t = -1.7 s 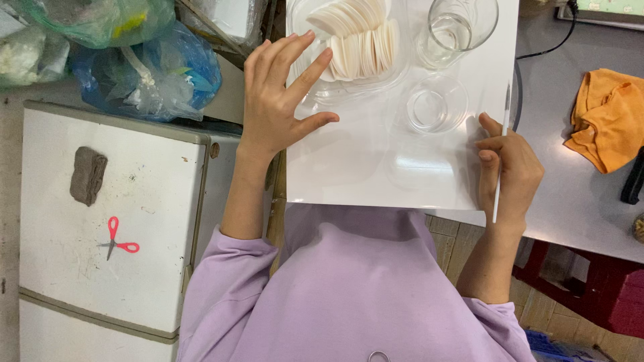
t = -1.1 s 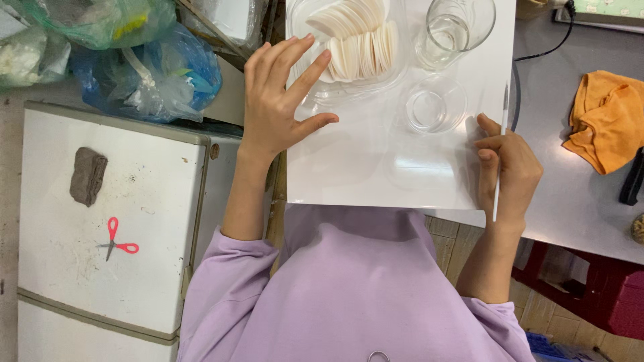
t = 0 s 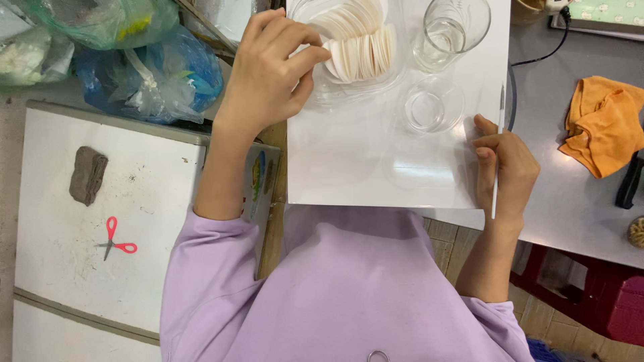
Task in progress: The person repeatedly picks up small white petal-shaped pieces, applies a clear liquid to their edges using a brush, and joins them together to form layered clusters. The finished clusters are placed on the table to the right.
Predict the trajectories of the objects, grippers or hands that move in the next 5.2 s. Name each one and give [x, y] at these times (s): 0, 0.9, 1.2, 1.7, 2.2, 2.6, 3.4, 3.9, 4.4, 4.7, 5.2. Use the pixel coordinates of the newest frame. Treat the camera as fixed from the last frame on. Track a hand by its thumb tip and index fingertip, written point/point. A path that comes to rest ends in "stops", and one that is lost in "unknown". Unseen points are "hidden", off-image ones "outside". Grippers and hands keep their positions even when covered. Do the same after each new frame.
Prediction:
thin white paintbrush: [498, 153] [448, 172] [463, 163] [478, 172] [451, 193] [511, 184] [546, 172] [507, 211] [538, 231] [516, 20] [520, 166]
white petal-shaped piece: hidden [397, 168] [414, 184] [399, 175] [415, 183] [398, 177] [384, 166] [396, 182] [400, 172] [395, 178] [372, 161]
left hand: [302, 61]/[318, 60] [396, 173]/[402, 162] [394, 206]/[416, 189] [392, 198]/[385, 161] [393, 204]/[404, 175] [384, 191]/[393, 167] [352, 160]/[381, 159] [363, 173]/[394, 170] [377, 170]/[402, 161] [393, 201]/[374, 137] [367, 169]/[378, 132]
right hand: [481, 138]/[479, 155] [410, 174]/[419, 163] [429, 169]/[441, 159] [407, 195]/[438, 176] [392, 196]/[410, 193] [494, 191]/[471, 161] [526, 175]/[494, 161] [470, 210]/[451, 193] [483, 202]/[477, 185] [485, 36]/[487, 36] [487, 159]/[468, 149]

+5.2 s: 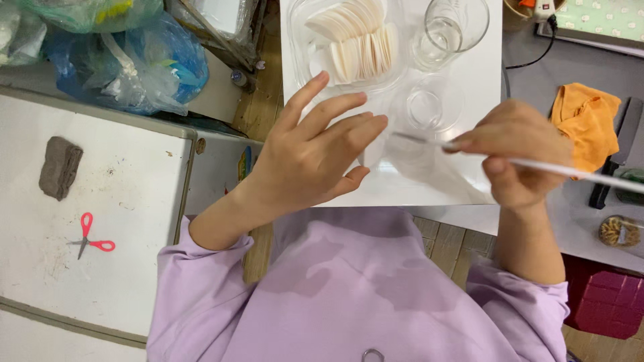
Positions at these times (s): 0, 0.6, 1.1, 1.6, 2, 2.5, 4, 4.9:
thin white paintbrush: [518, 161] [491, 193] [423, 193] [431, 167] [430, 167] [428, 168] [449, 186] [452, 174]
white petal-shaped piece: [370, 153] [384, 188] [395, 214] [396, 170] [396, 168] [395, 168] [407, 187] [409, 169]
left hand: [363, 161]/[379, 123] [359, 159]/[379, 128] [381, 227]/[374, 220] [307, 88]/[318, 66] [310, 90]/[313, 64] [310, 88]/[307, 63] [384, 178]/[369, 179] [390, 180]/[381, 178]
right hand: [487, 154]/[466, 143] [455, 185]/[439, 173] [413, 215]/[420, 201] [405, 167]/[425, 169] [405, 164]/[425, 167] [402, 166]/[421, 168] [412, 187]/[442, 183] [412, 168]/[438, 168]

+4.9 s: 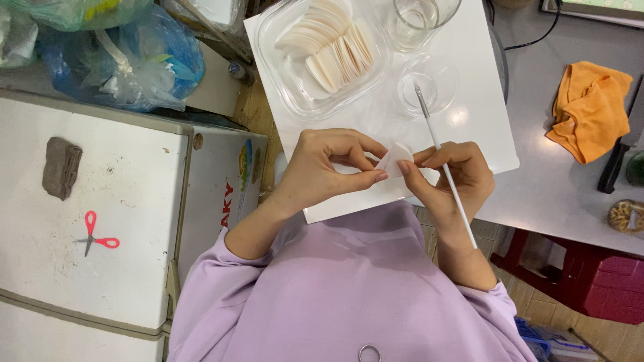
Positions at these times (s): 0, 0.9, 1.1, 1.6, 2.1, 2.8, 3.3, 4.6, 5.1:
thin white paintbrush: [446, 168] [445, 167] [445, 166] [438, 174] [435, 174] [428, 171] [392, 168] stops
white petal-shaped piece: [402, 164] [403, 163] [403, 163] [390, 171] [393, 181] [368, 175] [349, 178] stops
left hand: [381, 176]/[372, 174] [381, 176]/[372, 175] [382, 177]/[373, 175] [380, 158]/[374, 132] [381, 181]/[360, 140] [356, 185]/[348, 162] [337, 148]/[308, 69] [340, 142]/[310, 71] [314, 108]/[304, 79]
right hand: [405, 163]/[432, 162] [406, 164]/[433, 163] [407, 163]/[434, 162] [402, 169]/[427, 175] [398, 175]/[425, 174] [389, 167]/[423, 170] [362, 169]/[384, 166] [357, 174]/[380, 165] [357, 174]/[379, 165]

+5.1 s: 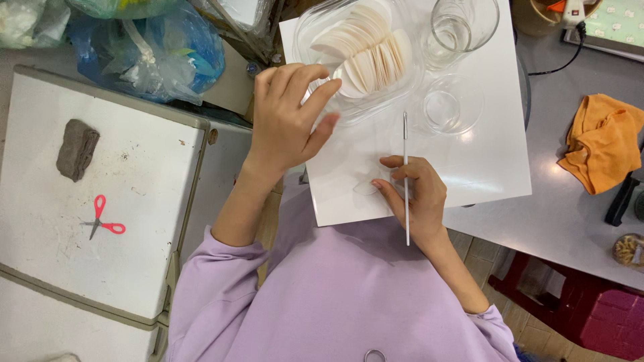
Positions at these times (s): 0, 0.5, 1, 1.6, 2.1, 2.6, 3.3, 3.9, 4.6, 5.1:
thin white paintbrush: [406, 178] [415, 185] [465, 171] [489, 195] [554, 168] [481, 14] [500, 235] [471, 272] [396, 191] [408, 188]
white petal-shaped piece: [367, 185] [367, 185] [367, 185] [367, 185] [367, 185] [367, 185] hidden hidden [367, 178] [384, 191]
white petal-shaped piece: [347, 82] [352, 98] [425, 193] [409, 191] [361, 185] [338, 170] [383, 194] [383, 185] [324, 158] [346, 178]
left hand: [342, 111]/[335, 81] [342, 91]/[338, 87] [392, 217]/[412, 192] [396, 217]/[398, 180] [341, 203]/[354, 174] [308, 184]/[325, 171] [348, 198]/[368, 187] [356, 191]/[368, 181] [295, 170]/[319, 152] [328, 188]/[338, 167]
right hand: [374, 180]/[398, 173] [388, 182]/[404, 176] [433, 172]/[460, 171] [432, 201]/[459, 202] [526, 141]/[505, 125] outside/[498, 7] [476, 259]/[445, 210] [421, 251]/[432, 211] [388, 187]/[378, 180] [389, 211]/[386, 187]

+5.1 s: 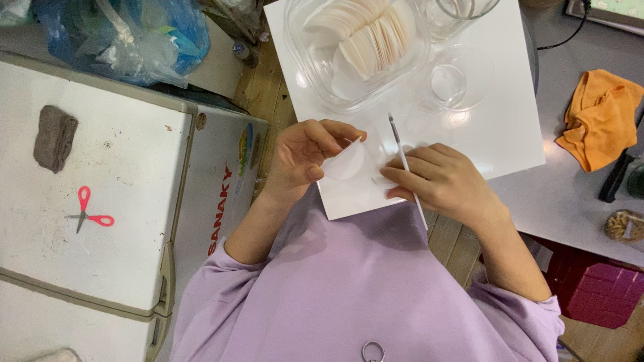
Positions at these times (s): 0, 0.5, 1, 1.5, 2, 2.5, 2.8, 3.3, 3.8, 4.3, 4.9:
thin white paintbrush: [408, 171] [415, 168] [489, 230] [485, 223] [475, 191] [443, 158] [450, 149] [525, 134] outside [492, 197] [477, 164]
white petal-shaped piece: [382, 175] [387, 164] [393, 198] [394, 194] [399, 165] [370, 154] [380, 148] [386, 147] [355, 158] [361, 162] [375, 172]
white petal-shaped piece: [344, 161] [346, 161] [387, 182] [392, 190] hidden hidden hidden hidden hidden hidden hidden
left hand: [326, 172]/[335, 150] [323, 170]/[337, 150] [367, 193]/[377, 172] [369, 206]/[381, 178] [374, 173]/[388, 160] [381, 161]/[375, 149] [380, 147]/[370, 134] [372, 150]/[375, 131] [347, 156]/[350, 140] [349, 154]/[363, 136] [372, 161]/[385, 148]
right hand: [388, 195]/[385, 170] [404, 176]/[399, 165] [408, 204]/[410, 206] [408, 205]/[409, 205] [410, 179]/[413, 174] [392, 149]/[395, 141] [394, 150]/[404, 137] [489, 118]/[495, 49] outside [465, 186]/[463, 179] [440, 204]/[431, 175]

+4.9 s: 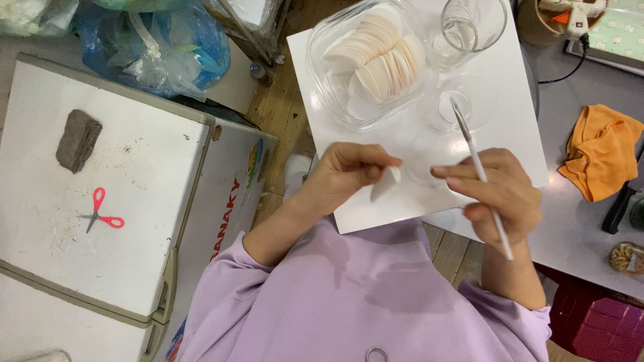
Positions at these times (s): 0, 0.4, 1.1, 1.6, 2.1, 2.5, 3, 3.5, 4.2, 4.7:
thin white paintbrush: [482, 178] [450, 194] [477, 175] [463, 172] [463, 168] [470, 172] [455, 179] [451, 164] [449, 166] [436, 187]
white petal-shaped piece: [385, 182] [425, 218] [428, 177] [415, 158] [418, 156] [423, 168] [411, 175] [413, 174] [417, 179] [414, 211]
white petal-shaped piece: hidden [413, 191] [384, 114] [407, 157] [410, 157] hidden hidden hidden hidden hidden
left hand: [381, 173]/[395, 162] [402, 196]/[405, 182] [370, 128]/[362, 130] [395, 163]/[386, 169] [398, 166]/[389, 171] [408, 171]/[407, 159] [412, 186]/[414, 170] [415, 198]/[422, 153] [422, 202]/[421, 157] [404, 201]/[409, 188]
right hand: [447, 214]/[438, 187] [427, 219]/[422, 203] [435, 180]/[451, 172] [422, 161]/[436, 156] [423, 156]/[438, 152] [421, 164]/[442, 165] [391, 197]/[420, 175] [417, 170]/[426, 166] [426, 173]/[430, 170] [418, 202]/[418, 196]

